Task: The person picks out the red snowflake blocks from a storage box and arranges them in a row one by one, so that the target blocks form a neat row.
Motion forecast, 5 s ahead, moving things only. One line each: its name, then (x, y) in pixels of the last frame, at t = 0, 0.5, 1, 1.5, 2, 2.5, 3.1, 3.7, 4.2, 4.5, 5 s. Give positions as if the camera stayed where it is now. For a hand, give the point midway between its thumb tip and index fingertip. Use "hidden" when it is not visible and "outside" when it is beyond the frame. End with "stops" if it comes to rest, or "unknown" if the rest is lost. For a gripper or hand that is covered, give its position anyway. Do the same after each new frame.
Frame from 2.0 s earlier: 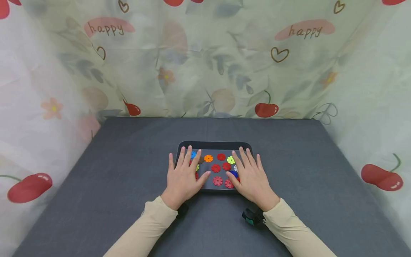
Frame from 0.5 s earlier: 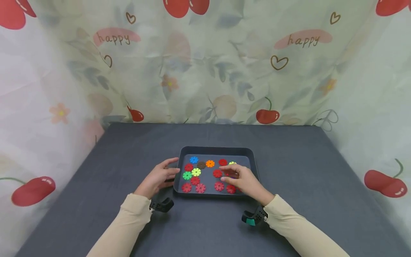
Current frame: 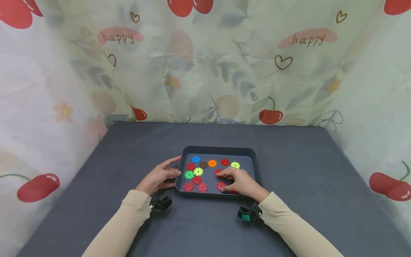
red snowflake block: (221, 186) (221, 186) (220, 186) (222, 187) (228, 176) (258, 142) (274, 146) (266, 159) stops
right hand: (217, 180) (218, 184) (219, 185) (221, 186) (226, 177) (252, 143) (267, 146) (262, 159) stops

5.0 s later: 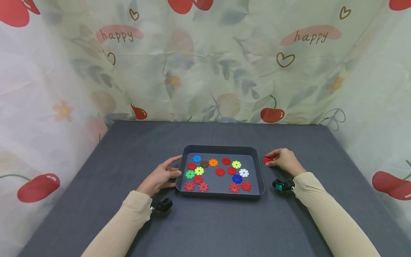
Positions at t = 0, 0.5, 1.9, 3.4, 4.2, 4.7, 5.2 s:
red snowflake block: (234, 188) (234, 188) (234, 188) (234, 188) (234, 185) (247, 162) (270, 146)
right hand: (264, 159) (263, 159) (231, 176) (233, 187) (232, 184) (242, 163) (264, 146)

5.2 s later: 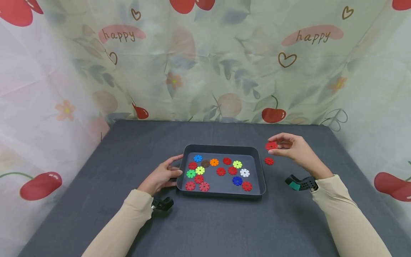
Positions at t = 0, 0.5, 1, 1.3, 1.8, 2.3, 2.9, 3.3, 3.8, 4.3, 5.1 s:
red snowflake block: (272, 146) (278, 154) (280, 159) stops
right hand: (265, 146) (273, 154) (274, 158) (274, 159) (274, 160) (274, 160) (274, 160) (275, 158) (270, 145) (245, 169) (243, 185)

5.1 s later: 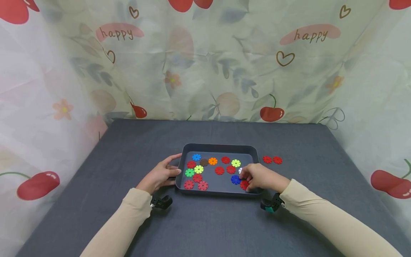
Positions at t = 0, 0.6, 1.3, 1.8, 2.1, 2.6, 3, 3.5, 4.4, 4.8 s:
red snowflake block: (245, 185) (242, 188) (247, 173) (271, 150) (284, 145) (289, 153) (288, 159) stops
right hand: (242, 183) (242, 186) (244, 173) (266, 150) (279, 145) (284, 153) (282, 157) stops

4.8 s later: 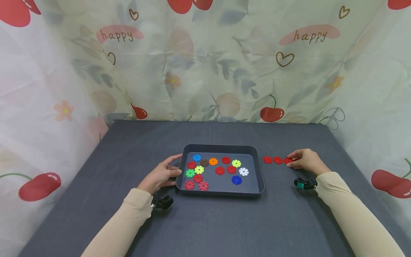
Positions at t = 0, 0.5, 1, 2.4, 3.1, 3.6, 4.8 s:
red snowflake block: (220, 171) (220, 171) (220, 171) (220, 171) (220, 171) (221, 171) (288, 141)
right hand: (284, 161) (283, 158) (262, 144) (218, 169) (217, 170) (218, 170) (283, 140)

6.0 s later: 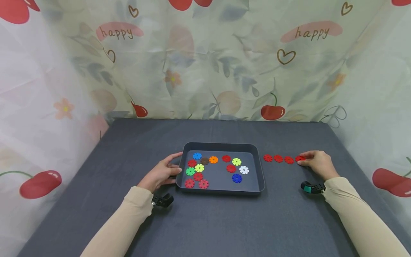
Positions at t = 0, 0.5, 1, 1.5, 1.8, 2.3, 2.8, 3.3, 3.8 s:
right hand: (294, 158) (294, 158) (294, 158) (284, 141) (260, 141) (233, 158) (228, 164) (228, 166) (229, 168)

